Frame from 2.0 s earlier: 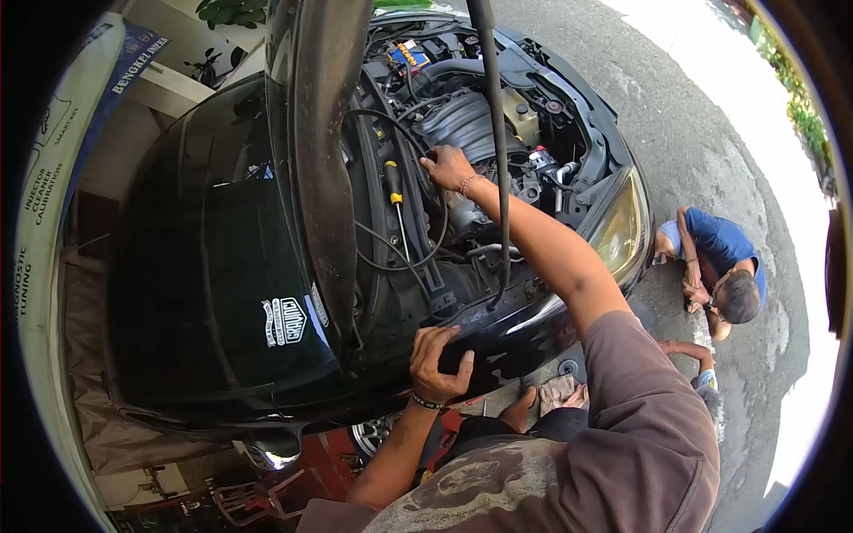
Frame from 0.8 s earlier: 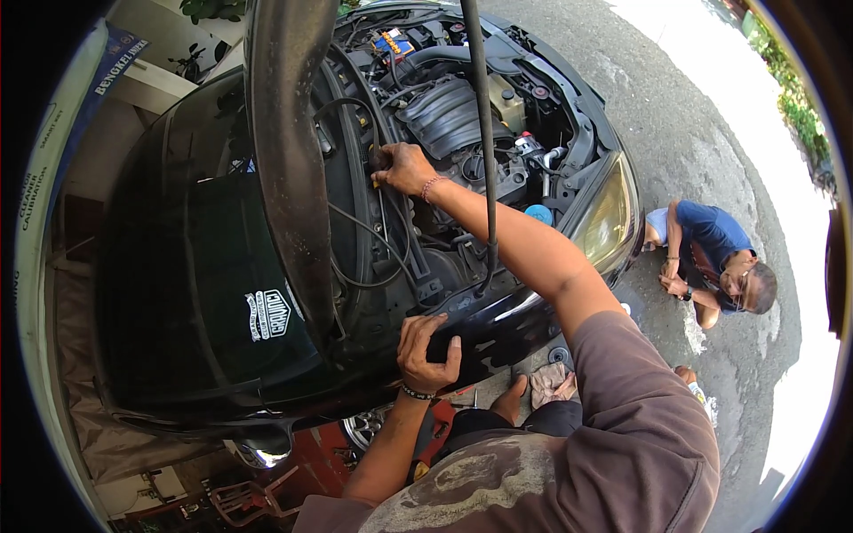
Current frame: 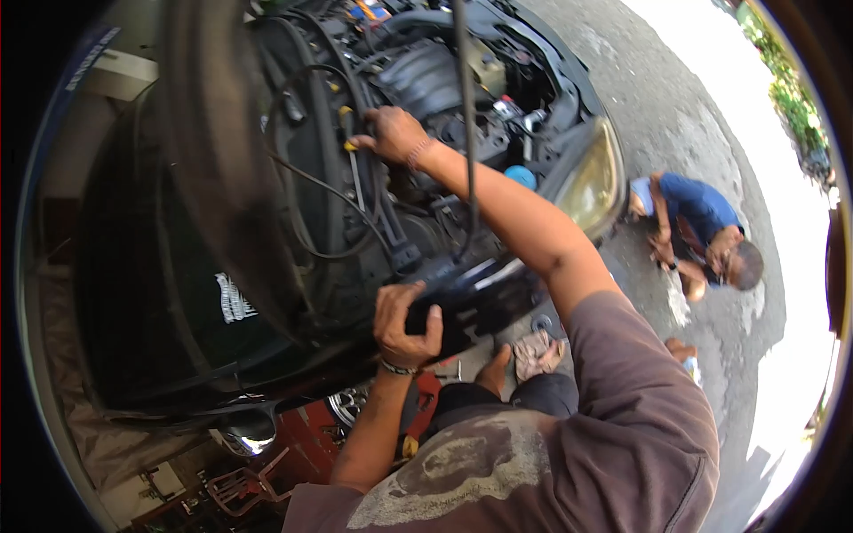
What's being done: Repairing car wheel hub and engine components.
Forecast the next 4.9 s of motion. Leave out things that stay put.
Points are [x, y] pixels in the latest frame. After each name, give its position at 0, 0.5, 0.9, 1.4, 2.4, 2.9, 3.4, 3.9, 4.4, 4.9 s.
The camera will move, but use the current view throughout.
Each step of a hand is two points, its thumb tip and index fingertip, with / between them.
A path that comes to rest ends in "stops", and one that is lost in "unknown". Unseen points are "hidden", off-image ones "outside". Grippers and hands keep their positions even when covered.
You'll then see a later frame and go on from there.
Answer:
beige cloth rag: [536, 354] [536, 354] [536, 354] [535, 353] [540, 296] [523, 327] [540, 304] [525, 306] [533, 296] [529, 314]
left hand: [430, 307]/[419, 287] [413, 306]/[402, 278] [524, 398]/[523, 383] [520, 357]/[515, 341] [532, 279]/[541, 276] [516, 315]/[528, 313] [542, 305]/[544, 301] [521, 294]/[523, 289] [538, 295]/[533, 290] [535, 319]/[531, 313]
right hand: [352, 142]/[366, 119] [623, 265]/[622, 259] [560, 400]/[570, 391] [544, 367]/[554, 351] [540, 308]/[536, 297] [555, 320]/[563, 319] [547, 319]/[548, 318] [570, 317]/[569, 318] [541, 320]/[546, 316] [585, 314]/[584, 315]

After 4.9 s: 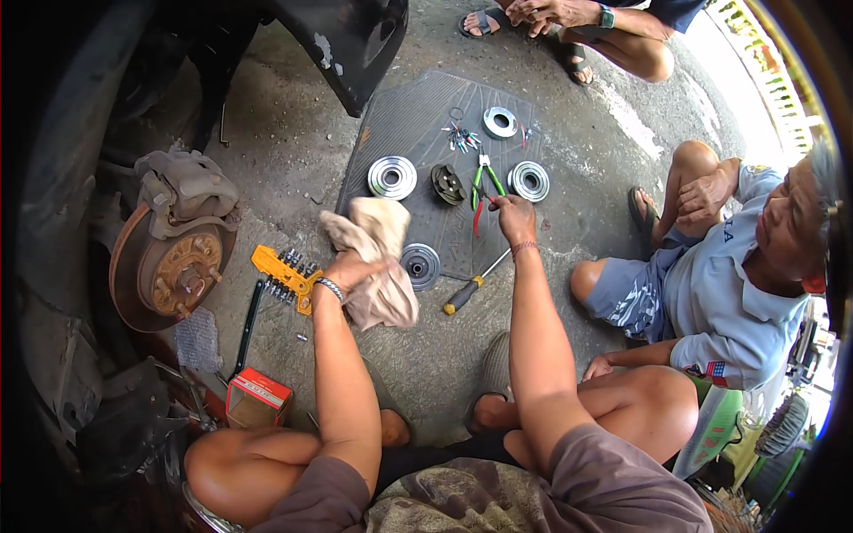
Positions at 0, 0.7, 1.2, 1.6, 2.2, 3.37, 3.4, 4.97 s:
beige cloth rag: [375, 260] [387, 260] [422, 240] [411, 216] [375, 294] [436, 314] [441, 311] [414, 322]
red-handled pliers: [480, 212] [492, 225] [492, 225] [492, 225] [492, 225] [492, 225] [492, 225] [403, 225]
green-handled pliers: [485, 173] [486, 183] [436, 168] [446, 143] [392, 227] [497, 169] [503, 170] [479, 164]
left hand: [390, 262]/[384, 256] [367, 259]/[364, 248] [416, 183]/[428, 177] [427, 199]/[440, 193] [358, 241]/[384, 235] [445, 342]/[422, 336] [448, 349]/[424, 342] [357, 179]/[405, 182]
right hand: [498, 196]/[496, 201] [485, 168]/[498, 173] [422, 175]/[432, 181] [430, 151]/[434, 171] [387, 205]/[388, 228] [488, 147]/[500, 154] [493, 149]/[507, 155] [382, 298]/[428, 229]

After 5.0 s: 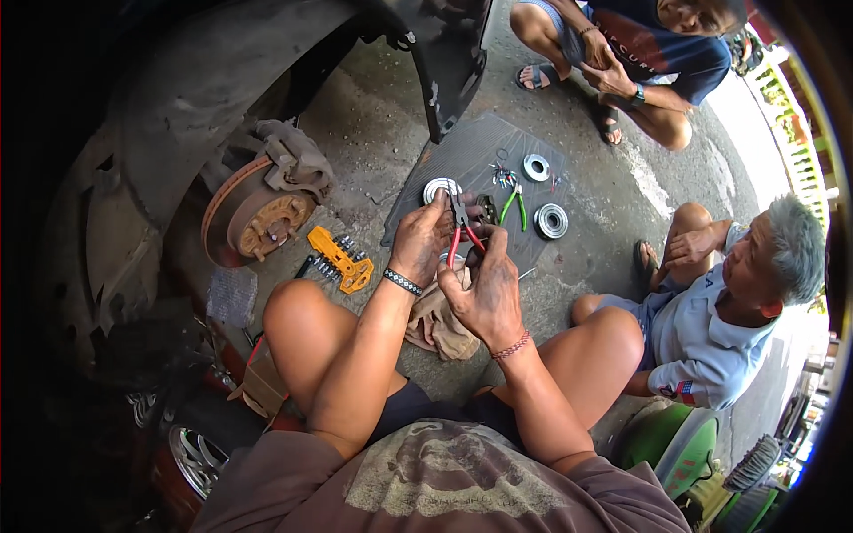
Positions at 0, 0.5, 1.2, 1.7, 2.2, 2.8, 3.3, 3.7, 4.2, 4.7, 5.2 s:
red-handled pliers: [461, 228] [460, 233] [460, 234] [438, 231] [394, 287] [413, 288] [412, 275] [432, 276] [431, 289] [433, 280] [444, 218]
green-handled pliers: [514, 203] [514, 203] [514, 203] [514, 203] [514, 203] [534, 194] [521, 197] [478, 224] [464, 268] [474, 238] [494, 235]
left hand: [437, 190]/[466, 200] [439, 192]/[464, 198] [439, 191]/[461, 197] [414, 185]/[433, 189] [339, 252]/[371, 243] [363, 246]/[391, 241] [382, 230]/[407, 232] [457, 204]/[462, 214] [471, 221]/[465, 219] [467, 208]/[472, 215] [415, 169]/[484, 172]
right hand: [443, 270]/[481, 232] [450, 273]/[476, 240] [451, 274]/[479, 242] [467, 225]/[483, 216] [492, 209]/[522, 211] [511, 208]/[531, 206] [502, 212]/[524, 214] [452, 246]/[486, 232] [467, 229]/[495, 185] [478, 230]/[488, 218] [498, 239]/[488, 229]

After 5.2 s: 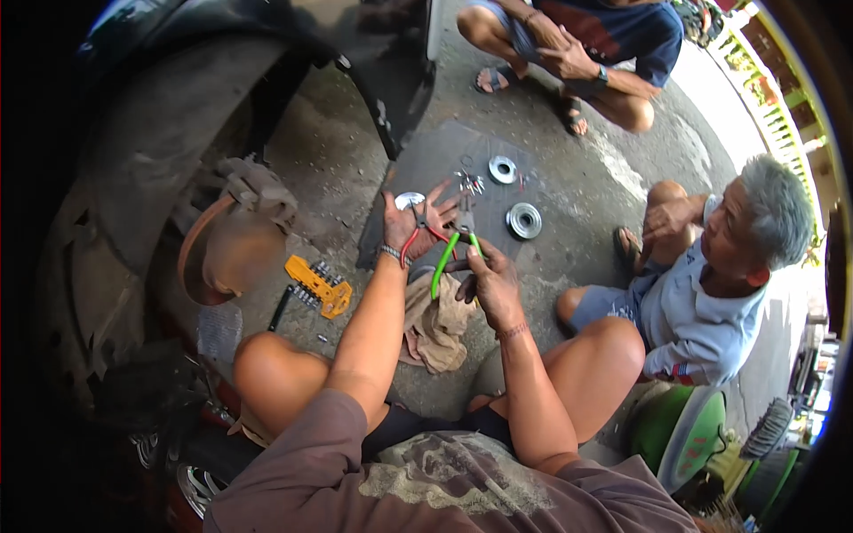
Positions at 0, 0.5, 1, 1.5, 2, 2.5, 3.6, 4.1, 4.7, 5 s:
red-handled pliers: [421, 229] [452, 245] [416, 305] [401, 307] [395, 313] [388, 328] [429, 310] [433, 249] [444, 247] [444, 247]
green-handled pliers: [460, 243] [479, 251] [466, 223] [460, 268] [468, 262] [461, 271] [511, 237] [491, 230] [496, 241] [473, 259]
left hand: [388, 183]/[458, 179] [419, 194]/[490, 202] [460, 228]/[463, 227] [433, 252]/[451, 253] [446, 263]/[449, 266] [442, 270]/[450, 271] [441, 258]/[422, 239] [428, 237]/[416, 231] [418, 246]/[411, 255] [389, 306]/[381, 296]
right hand: [475, 245]/[465, 236] [491, 252]/[481, 247] [469, 238]/[492, 201] [458, 251]/[469, 210] [465, 255]/[481, 198] [464, 256]/[493, 183] [516, 224]/[515, 232] [486, 238]/[488, 243] [484, 264]/[512, 251] [460, 280]/[490, 271]

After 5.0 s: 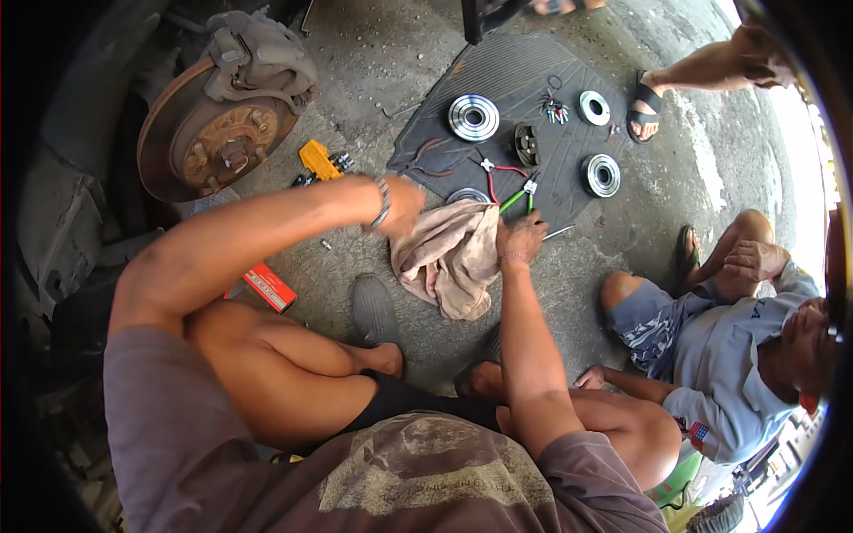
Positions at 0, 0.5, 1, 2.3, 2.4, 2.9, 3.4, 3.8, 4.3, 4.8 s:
beige cloth rag: [446, 256] [414, 258] [417, 255] [438, 262] stops
left hand: [407, 233]/[401, 216] [402, 375]/[409, 318] [420, 353]/[416, 341] outside outside outside outside outside stops
right hand: [501, 214]/[539, 215] [416, 241]/[422, 229] [433, 232]/[443, 213] unknown

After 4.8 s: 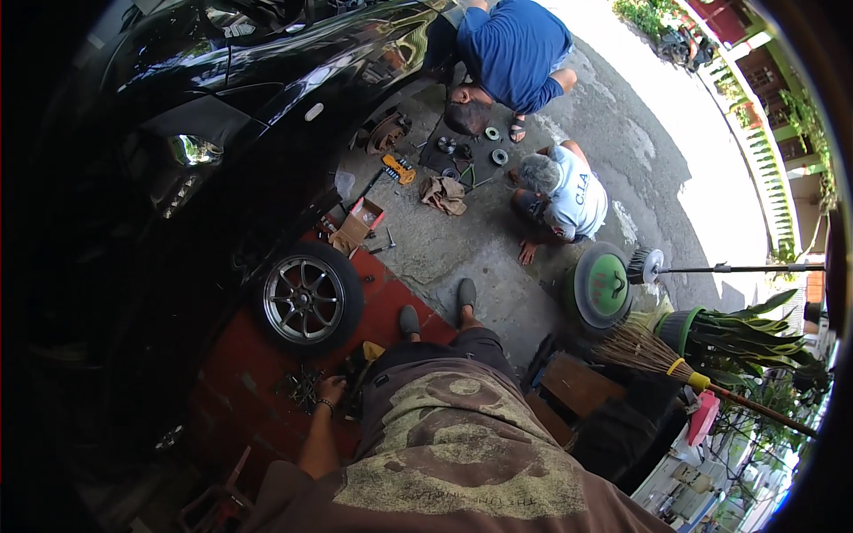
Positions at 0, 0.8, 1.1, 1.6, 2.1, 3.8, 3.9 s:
silver clutch coil ring with wire: [492, 133] [492, 133] [492, 133] [492, 133] [492, 133] [406, 127] [411, 126]
left hand: [344, 381]/[342, 376] [366, 284]/[363, 279] [418, 208]/[414, 199] [404, 197]/[399, 188] [391, 203]/[386, 189] [421, 120]/[424, 123] [416, 122]/[419, 126]
right hand: [534, 417]/[538, 413] [500, 248]/[507, 237] [447, 215]/[455, 206] [444, 169]/[457, 157] [466, 159]/[481, 149] [433, 122]/[423, 124] [427, 124]/[417, 127]

